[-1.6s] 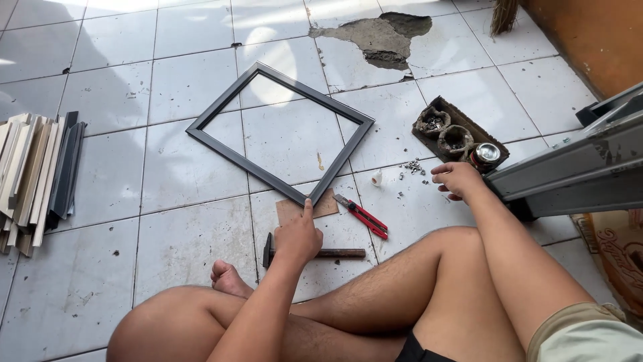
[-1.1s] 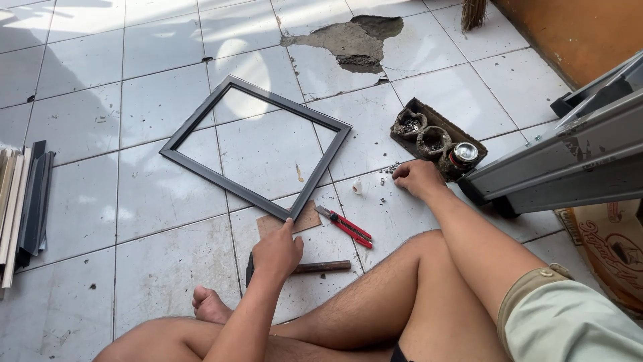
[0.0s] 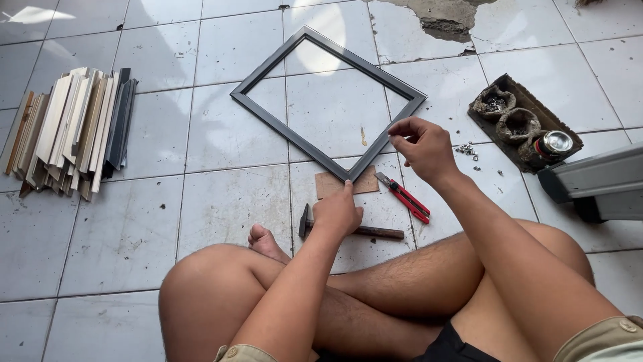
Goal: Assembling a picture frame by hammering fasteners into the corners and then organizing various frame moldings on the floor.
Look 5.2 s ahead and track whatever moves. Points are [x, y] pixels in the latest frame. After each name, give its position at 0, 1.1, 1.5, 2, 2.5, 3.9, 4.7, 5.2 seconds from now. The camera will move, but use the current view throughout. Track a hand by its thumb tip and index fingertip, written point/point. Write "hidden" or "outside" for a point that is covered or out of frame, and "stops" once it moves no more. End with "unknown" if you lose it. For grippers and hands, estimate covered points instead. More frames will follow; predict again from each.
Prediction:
wooden-handled hammer: [357, 229] [357, 229] [357, 229] [351, 213] [381, 180] [374, 190] stops
small metal fastener: [390, 135] [349, 178] [347, 179] [346, 177] [346, 177] hidden hidden hidden
left hand: [357, 207]/[346, 184] [363, 211]/[345, 189] [341, 185]/[341, 191] [272, 176]/[305, 186] [349, 206]/[346, 183] [348, 206]/[348, 188] stops
right hand: [396, 141]/[392, 133] [355, 176]/[346, 147] [353, 177]/[355, 176] [352, 220]/[351, 210] [377, 180]/[376, 168] [364, 186]/[352, 168] [368, 188]/[358, 168] [371, 189]/[371, 171]

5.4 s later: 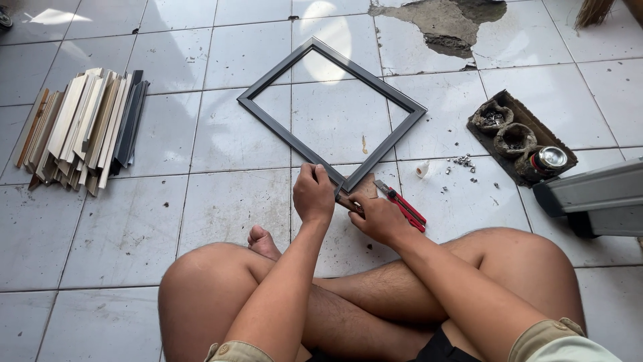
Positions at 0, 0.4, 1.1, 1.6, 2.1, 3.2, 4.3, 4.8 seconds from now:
wooden-handled hammer: [362, 211] [364, 234] stops
small metal fastener: hidden hidden hidden hidden hidden [477, 172] [430, 122] [363, 170]
left hand: [318, 169]/[323, 176] [328, 170]/[332, 177] [342, 190]/[349, 185] [342, 192]/[352, 190] [343, 193]/[351, 182] [346, 195]/[352, 185] [343, 195]/[345, 183] [346, 198]/[343, 185]
right hand: [354, 214]/[354, 200] [350, 201]/[350, 196] [497, 173]/[494, 168] [481, 175]/[481, 172] [479, 175]/[479, 172] [481, 177]/[479, 173] [432, 126]/[429, 119] [366, 173]/[364, 169]

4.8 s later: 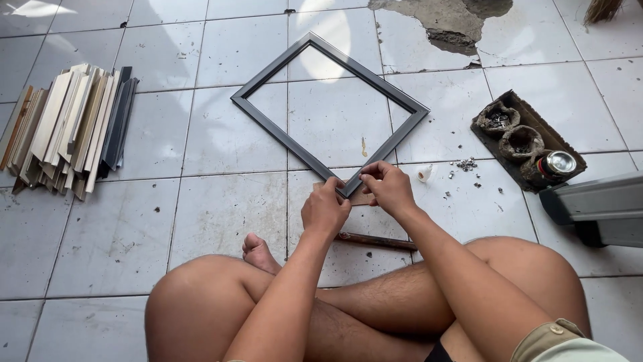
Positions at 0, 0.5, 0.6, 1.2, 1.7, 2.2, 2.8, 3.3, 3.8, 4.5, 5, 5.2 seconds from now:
small metal fastener: [361, 175] [357, 173] [355, 175] [349, 187] stops
left hand: [343, 204]/[341, 190] [341, 202]/[344, 198] [340, 201]/[344, 198] [335, 198]/[338, 193] [332, 201]/[336, 194] [333, 196]/[340, 195] [334, 198]/[333, 188] [336, 200]/[333, 189] [334, 199]/[334, 190] [332, 197]/[334, 188] [330, 199]/[333, 191] [329, 201]/[335, 191]
right hand: [364, 179]/[362, 174] [362, 178]/[357, 171] [360, 181]/[355, 175] [355, 190]/[354, 187] stops

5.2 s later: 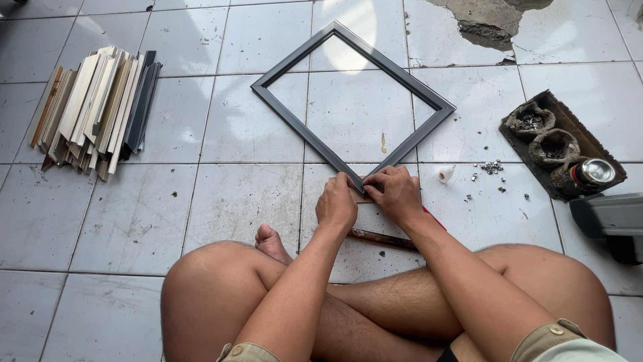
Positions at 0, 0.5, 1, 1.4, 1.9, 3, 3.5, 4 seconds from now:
wooden-handled hammer: [375, 236] [375, 236] [375, 236] [375, 236] [368, 234] [399, 201] [394, 192] [388, 202]
left hand: [344, 197]/[350, 187] [343, 191]/[351, 186] [347, 189]/[348, 187] [341, 209]/[336, 186] [330, 181]/[332, 193] [355, 220]/[361, 192] stops
right hand: [369, 187]/[367, 183] [368, 188]/[367, 185] [370, 185]/[369, 179] [379, 190]/[381, 180] [359, 240]/[359, 228] [390, 197]/[387, 175] [384, 189]/[378, 163] [381, 197]/[371, 176]

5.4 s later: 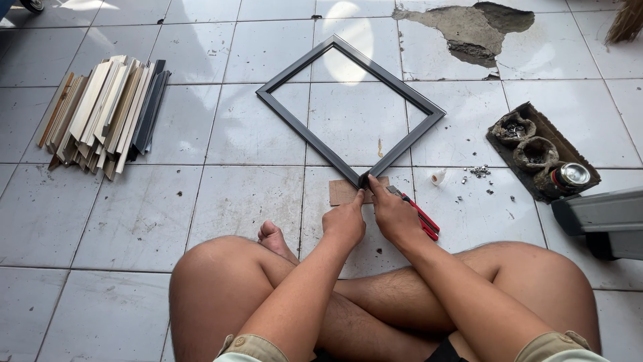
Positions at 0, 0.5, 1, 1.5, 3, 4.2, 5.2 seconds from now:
dark gray picture frame: [350, 108] [350, 108] [350, 108] [354, 108] [373, 111] [384, 114] [384, 114]
wooden-handled hammer: [385, 200] [387, 200] [357, 235] [372, 238] stops
left hand: [352, 218]/[358, 194] [355, 219]/[360, 194] [324, 171]/[331, 178] [329, 177]/[328, 175] [333, 165]/[333, 166] [369, 168]/[368, 164] [355, 228]/[359, 196]
right hand: [379, 195]/[372, 177] [378, 193]/[374, 177] [337, 231]/[348, 233] [351, 177]/[357, 163] [377, 209]/[370, 190] [518, 159]/[516, 153] [505, 176]/[504, 176]

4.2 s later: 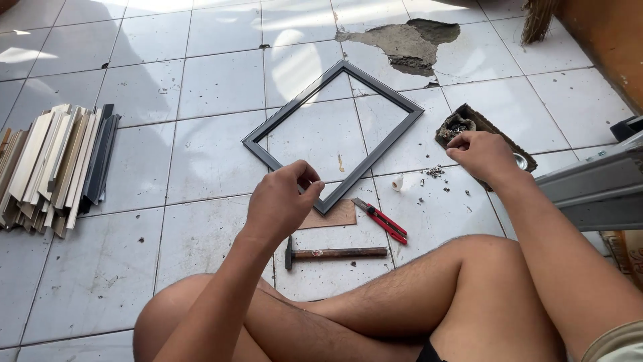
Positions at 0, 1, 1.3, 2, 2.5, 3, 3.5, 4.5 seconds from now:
small metal fastener: hidden [445, 171] [425, 140] [320, 202] stops
left hand: [315, 187]/[315, 182] [319, 245]/[319, 213] [323, 249]/[325, 219] [325, 247]/[324, 230] [326, 247]/[324, 232] [326, 253]/[324, 234] stops
right hand: [454, 156]/[453, 150] [450, 172]/[449, 172] [429, 143]/[427, 138] [326, 204]/[317, 195] [323, 206]/[317, 190] [322, 203]/[322, 200] stops

